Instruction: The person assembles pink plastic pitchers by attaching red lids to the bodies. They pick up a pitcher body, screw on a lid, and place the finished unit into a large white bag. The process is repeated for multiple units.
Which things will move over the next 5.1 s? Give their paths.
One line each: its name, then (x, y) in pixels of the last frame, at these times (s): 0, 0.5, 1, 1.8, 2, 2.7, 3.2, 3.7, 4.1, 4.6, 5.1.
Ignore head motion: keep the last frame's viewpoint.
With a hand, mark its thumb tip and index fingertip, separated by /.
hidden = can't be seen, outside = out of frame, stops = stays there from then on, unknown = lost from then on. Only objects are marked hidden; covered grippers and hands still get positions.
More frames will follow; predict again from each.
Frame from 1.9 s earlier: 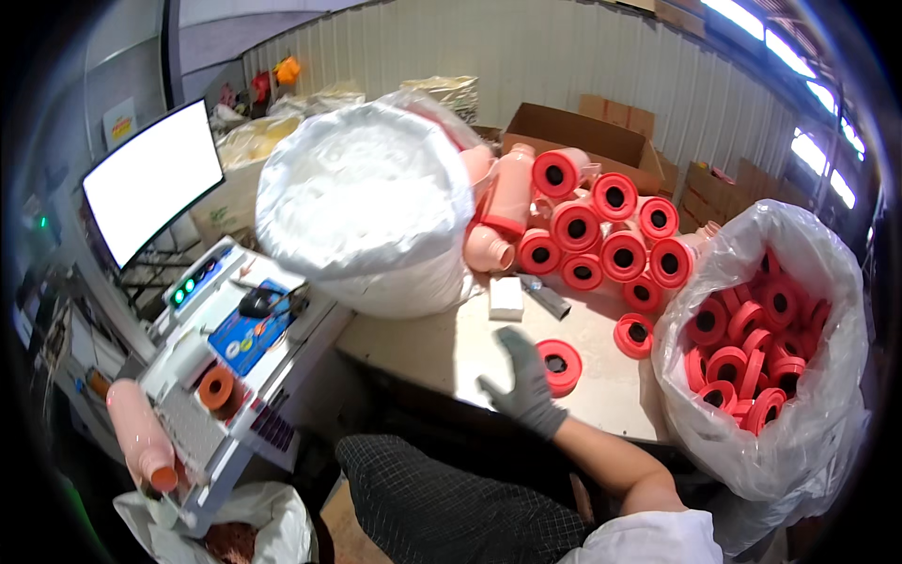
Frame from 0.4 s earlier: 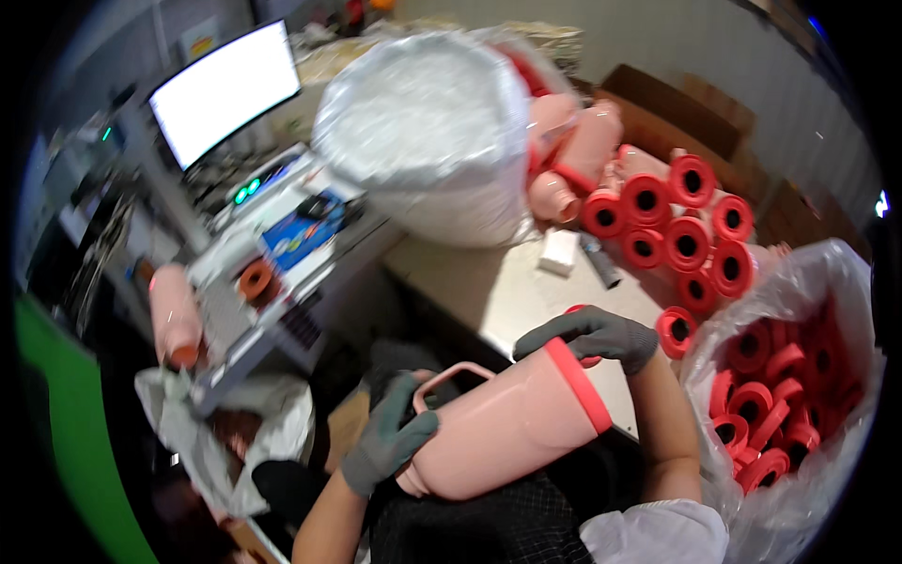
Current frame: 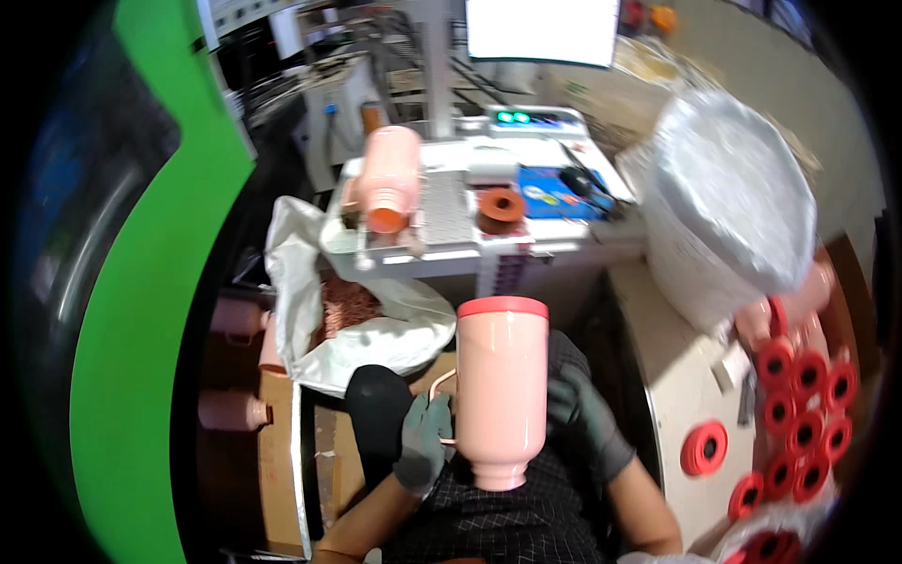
pink plastic pitcher body: (500, 392) (460, 356) (479, 376) (453, 392) (445, 375) (601, 438) (628, 436) (656, 434) (537, 437) (508, 423) (554, 307)
pink plastic pitcher body: (839, 378) (839, 378) (839, 378) (839, 378) (839, 378) (839, 378) (838, 384) (792, 358) (753, 381) (749, 389) (749, 389)
pink plastic pitcher body: (233, 410) (233, 410) (233, 410) (234, 440) (239, 447) hidden hidden hidden (267, 505) stops
red round lid with black center: (503, 307) (432, 291) (436, 322) (417, 349) (413, 326) hidden hidden hidden (451, 412) (424, 403) (501, 233)
red round lid with black center: (840, 386) (840, 386) (840, 386) (840, 386) (840, 386) (840, 386) (837, 392) (767, 414) (730, 427) stops
left hand: (453, 418)/(448, 398) (443, 393)/(435, 395) (409, 420)/(388, 405) (279, 462)/(256, 456) (277, 457)/(249, 456) (461, 428)/(461, 401) (533, 412)/(526, 391) (547, 415)/(543, 396) (449, 425)/(462, 409) (441, 410)/(451, 400) (399, 229)/(404, 210)
right hand: (565, 380)/(547, 379) (494, 438)/(513, 377) (520, 434)/(517, 400) (493, 423)/(493, 409) (492, 427)/(492, 399) (617, 454)/(618, 417) (838, 391)/(852, 399) (766, 419)/(773, 398) (692, 437)/(738, 405) (574, 473)/(582, 396) (567, 383)/(615, 340)

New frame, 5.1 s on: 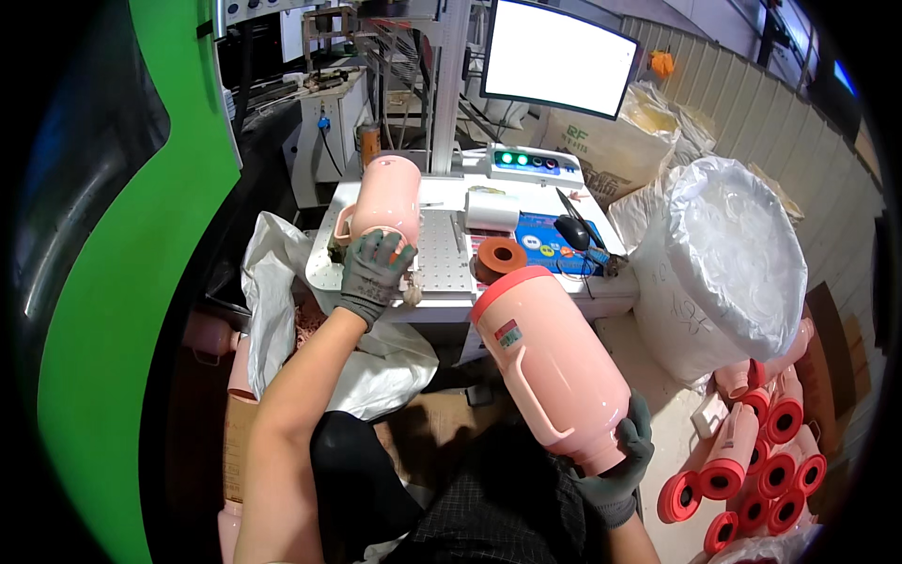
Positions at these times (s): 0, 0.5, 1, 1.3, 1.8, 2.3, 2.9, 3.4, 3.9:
pink plastic pitcher body: (555, 369) (423, 250) (387, 278) (418, 364) (394, 395) (328, 403) (341, 360) (329, 419) (319, 386)
pink plastic pitcher body: (386, 202) (294, 462) (381, 496) (404, 480) stops
red round lid with black center: (509, 289) (388, 178) (322, 231) (339, 331) (296, 356) (255, 362) (250, 329) (255, 384) (240, 348)
left hand: (398, 268)/(407, 250) (300, 487)/(264, 459) (379, 450)/(370, 432) (333, 363)/(332, 340) (289, 383)/(296, 361) (278, 373)/(277, 358) (245, 359)/(253, 334) (283, 394)/(286, 375) (256, 375)/(251, 356)
right hand: (567, 448)/(618, 410) (444, 324)/(465, 283) (429, 355)/(478, 288) (493, 429)/(510, 351) (484, 455)/(492, 368) (404, 449)/(361, 417) (426, 414)/(441, 335) (390, 446)/(344, 449) (387, 438)/(373, 361)

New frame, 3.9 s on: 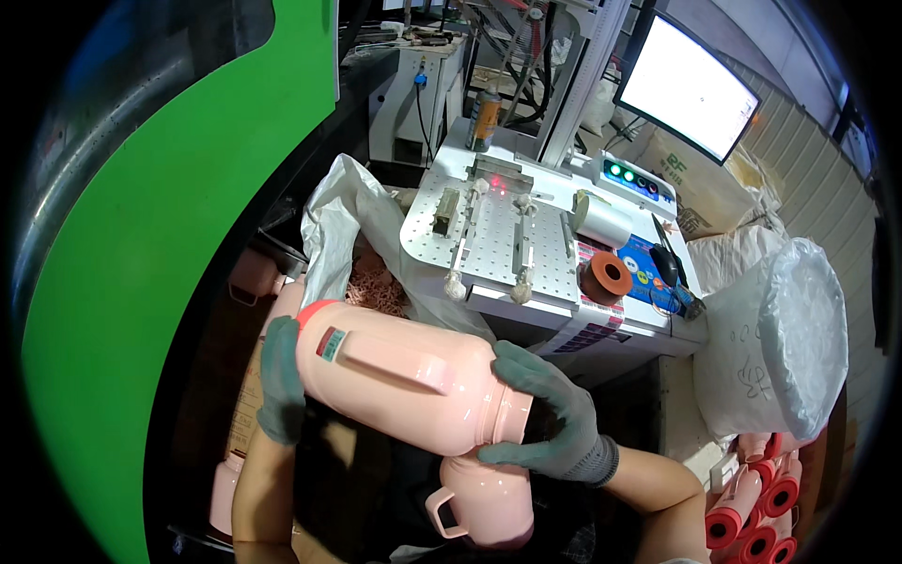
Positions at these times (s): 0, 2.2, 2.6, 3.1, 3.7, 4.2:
pink plastic pitcher body: (409, 381) (439, 364) (529, 207) (507, 186) (508, 184) (516, 194)
red round lid with black center: (311, 317) (317, 322) (349, 387) (349, 421) (364, 432) (485, 449)
left hand: (317, 347)/(315, 322) (331, 346)/(330, 316) (355, 389)/(346, 364) (323, 408)/(337, 399) (325, 411)/(350, 403) (371, 400)/(407, 384)
right hand: (488, 455)/(497, 370) (531, 422)/(548, 353) (539, 289)/(529, 261) (493, 254)/(482, 228) (486, 260)/(472, 227) (481, 436)/(490, 367)

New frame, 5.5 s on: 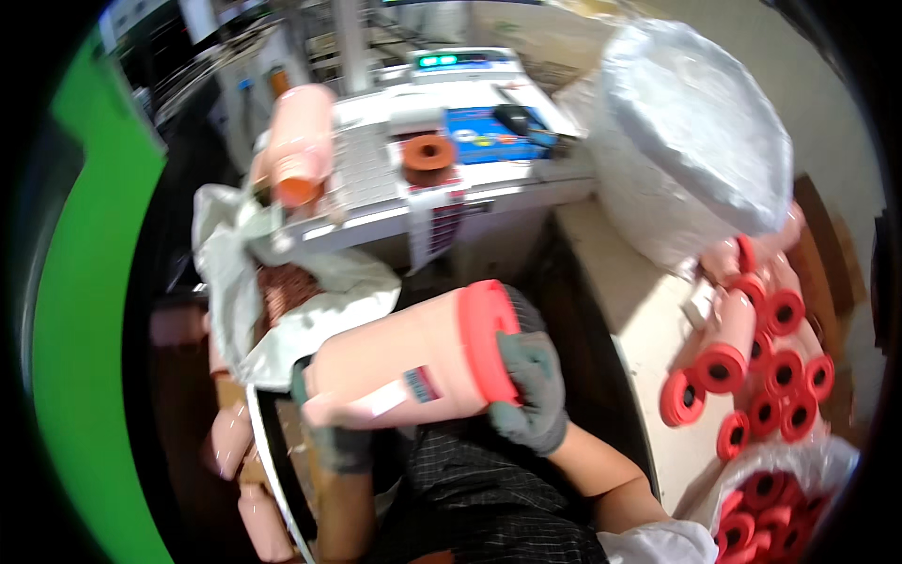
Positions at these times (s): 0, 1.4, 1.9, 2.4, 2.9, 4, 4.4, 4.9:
pink plastic pitcher body: (402, 364) (775, 364) (809, 303) stops
pink plastic pitcher body: (729, 336) (729, 336) (729, 324) (656, 348) (504, 406) (496, 387) (479, 353) (478, 347)
red round lid with black center: (489, 343) hidden (827, 301) (827, 301) (827, 301) (827, 301) (827, 301) hidden
red round lid with black center: (719, 368) (719, 368) (721, 356) (730, 396) (594, 433) (595, 351) (655, 308) (646, 305)
left hand: (345, 373)/(339, 358) (626, 377)/(617, 330) (558, 379)/(560, 355) (602, 392)/(600, 301) (452, 382)/(467, 360) (444, 405)/(457, 385) (450, 407)/(459, 385) (406, 387)/(402, 372)
right hand: (475, 413)/(490, 347) (750, 392)/(755, 372) (720, 356)/(747, 326) (671, 402)/(692, 365) (641, 406)/(643, 364) (582, 395)/(608, 370) (622, 330)/(649, 308) (524, 436)/(528, 340)

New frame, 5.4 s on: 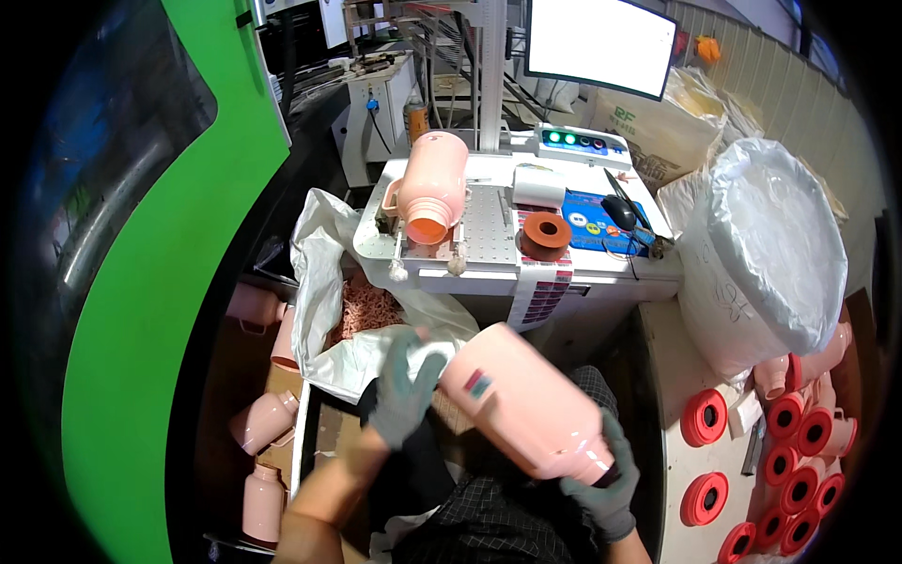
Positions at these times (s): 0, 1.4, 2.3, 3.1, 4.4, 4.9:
pink plastic pitcher body: (433, 183) (415, 469) (461, 479) (494, 456) (553, 447) (517, 472)
pink plastic pitcher body: (526, 405) (430, 178) stops
red round lid with black center: (703, 417) (703, 417) (703, 417) (661, 418) (635, 457) (605, 503)
left hand: (442, 353)/(432, 335) (430, 473)/(421, 418) (430, 436)/(409, 402) (398, 444)/(425, 436) (430, 416)/(443, 414) (440, 422)/(451, 417)
right hand: (562, 481)/(608, 415) (417, 237)/(419, 190) (564, 419)/(589, 388) (667, 428)/(675, 409) (685, 481)/(652, 407) (745, 455)/(718, 396)

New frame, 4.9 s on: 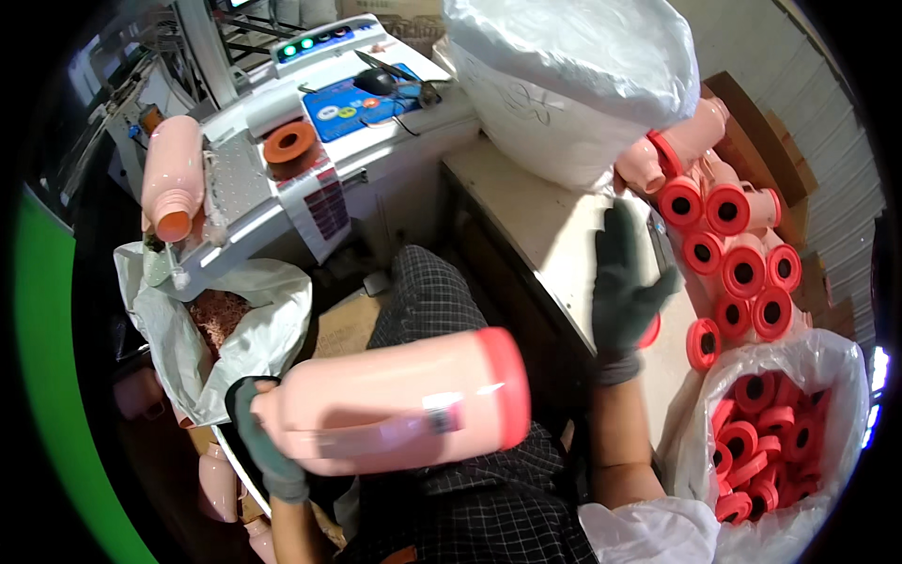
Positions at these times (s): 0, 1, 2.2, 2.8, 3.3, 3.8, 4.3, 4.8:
pink plastic pitcher body: (388, 406) hidden hidden hidden hidden (730, 157) stops
pink plastic pitcher body: (779, 312) (779, 312) hidden hidden hidden (784, 310) (739, 266) (454, 362)
red round lid with black center: (506, 388) hidden hidden hidden hidden (749, 174) stops
left hand: (286, 400)/(298, 386) (382, 323)/(371, 321) (362, 344)/(348, 321) (384, 313)/(379, 292) (397, 325)/(386, 309) (390, 266)/(373, 253) (417, 263)/(395, 228) (348, 352)/(355, 339)
right hand: (645, 272)/(570, 215) (639, 193)/(616, 184) (464, 323)/(466, 311) (464, 318)/(463, 309) (470, 322)/(475, 318) (769, 295)/(793, 291) (769, 320)/(777, 303) (564, 314)/(531, 310)

